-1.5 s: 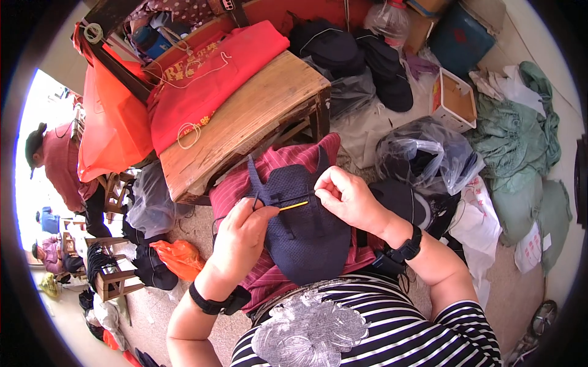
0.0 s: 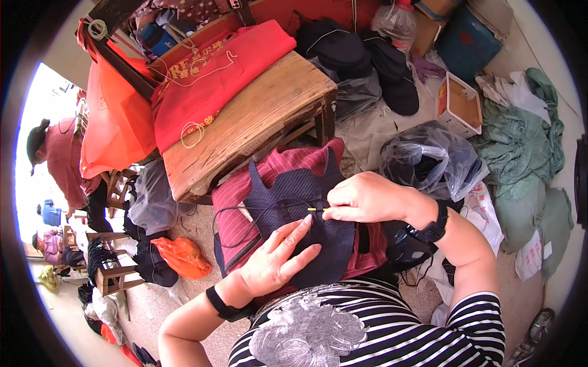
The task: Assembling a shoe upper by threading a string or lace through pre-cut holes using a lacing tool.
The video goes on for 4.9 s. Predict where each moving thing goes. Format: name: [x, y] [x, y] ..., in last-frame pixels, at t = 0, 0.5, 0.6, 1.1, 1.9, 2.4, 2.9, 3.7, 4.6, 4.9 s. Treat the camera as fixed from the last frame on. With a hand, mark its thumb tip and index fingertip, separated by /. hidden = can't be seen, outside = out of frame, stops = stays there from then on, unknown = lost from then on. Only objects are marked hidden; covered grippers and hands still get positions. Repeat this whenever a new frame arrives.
navy knit shoe upper: [300, 217] [304, 217] [303, 217] [305, 215] [306, 215] [307, 215] [306, 214] [313, 215] stops
yellow lacing needle: [318, 210] [360, 201] [356, 198] [352, 182] [479, 129] [318, 218] [305, 220] [310, 215] [287, 232] [268, 234]
black shoelace: [257, 211] [269, 211] [270, 210] [285, 211] [345, 199] [308, 205] [303, 204] [308, 206] [298, 224] [291, 222]
left hand: [301, 261]/[313, 245] [303, 256]/[309, 238] [302, 256]/[309, 237] [309, 256]/[317, 237] [305, 258]/[315, 238] [294, 271]/[311, 251] [299, 272]/[315, 248] [308, 264]/[321, 247] [284, 246]/[272, 243] [266, 243]/[267, 229]
right hand: [331, 215]/[346, 208] [367, 206]/[374, 216] [364, 201]/[358, 205] [342, 195]/[329, 196] [477, 136]/[471, 132] [329, 222]/[333, 215] [316, 224]/[318, 217] [316, 216]/[319, 202] [308, 219]/[310, 213] [308, 223]/[317, 210]

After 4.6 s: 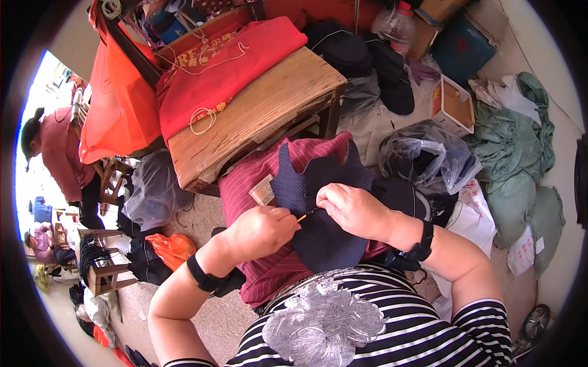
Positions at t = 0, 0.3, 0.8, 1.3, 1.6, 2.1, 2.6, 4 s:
yellow lacing needle: [300, 219] [281, 220] [286, 230] [221, 174] [176, 188] [155, 206] [175, 200] [321, 214]
black shoelace: [311, 210] [304, 208] [313, 204] [307, 203] [285, 208] [270, 210] [274, 209] [290, 197]
left hand: [296, 233]/[285, 231] [279, 230]/[281, 216] [293, 216]/[307, 198] [233, 183]/[249, 183] [186, 192]/[197, 182] [156, 202]/[161, 191] [186, 210]/[182, 193] [309, 226]/[317, 208]
right hand: [321, 205]/[323, 199] [321, 210]/[329, 197] [317, 216]/[325, 198] [327, 225]/[330, 201] [348, 207]/[351, 193] [352, 202]/[357, 175] [342, 199]/[336, 180] [343, 211]/[334, 187]

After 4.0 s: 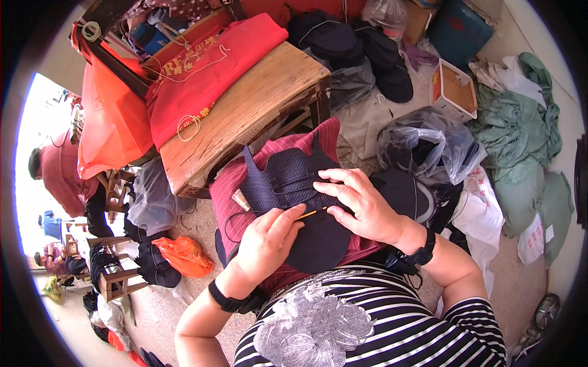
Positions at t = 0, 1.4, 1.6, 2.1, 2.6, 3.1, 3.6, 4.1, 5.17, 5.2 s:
navy knit shoe upper: [300, 204] [301, 204] [302, 205] [299, 205] [304, 202] [299, 201] [307, 203] [309, 203] [308, 189] [308, 190]
yellow lacing needle: [308, 214] [327, 207] [335, 207] [370, 197] [420, 164] [326, 186] [210, 211] [242, 226] [279, 202] [279, 202]
black shoelace: [276, 198] [295, 192] [297, 194] [326, 206] [333, 204] [299, 207] [305, 204] [310, 205] [291, 194] [291, 194]
left hand: [297, 227]/[303, 208] [309, 230]/[301, 209] [309, 229]/[302, 209] [305, 227]/[299, 207] [264, 226]/[265, 216] [336, 259]/[356, 229] [236, 223]/[257, 226] [264, 228]/[276, 215] [279, 206]/[275, 174] [278, 207]/[273, 174]
right hand: [332, 210]/[319, 186] [346, 213]/[340, 203] [347, 211]/[347, 203] [376, 209]/[389, 203] [423, 176]/[441, 177] [349, 251]/[372, 254] [331, 227]/[328, 215] [332, 225]/[341, 209] [321, 167]/[315, 134] [315, 182]/[302, 140]

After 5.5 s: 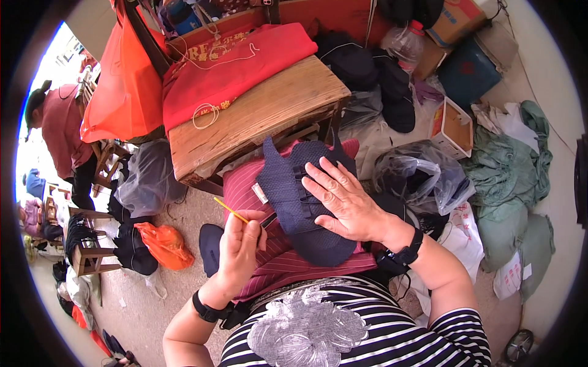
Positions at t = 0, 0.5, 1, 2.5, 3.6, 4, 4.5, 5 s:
yellow lacing needle: [232, 211] [282, 210] [289, 214] [289, 213] stops
left hand: [255, 221]/[263, 209] [267, 225]/[266, 218] [272, 223]/[272, 218] [273, 221]/[274, 218] [277, 212]/[279, 209] [278, 222]/[281, 216] [273, 220]/[277, 215] [284, 215]/[287, 210]
right hand: [318, 221]/[304, 182] [316, 223]/[303, 181] [319, 221]/[305, 179] [317, 222]/[304, 180] [317, 221]/[302, 181] [324, 216]/[318, 192] [320, 217]/[311, 202] [317, 212]/[311, 200]

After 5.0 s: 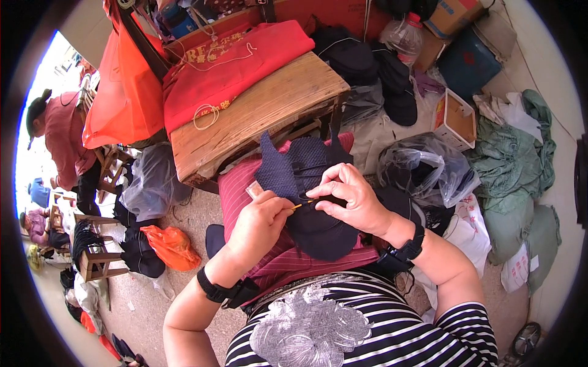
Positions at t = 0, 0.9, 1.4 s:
yellow lacing needle: [296, 207] [307, 204] [311, 200]
left hand: [288, 212]/[290, 207] [289, 215]/[291, 209] [305, 218]/[294, 208]

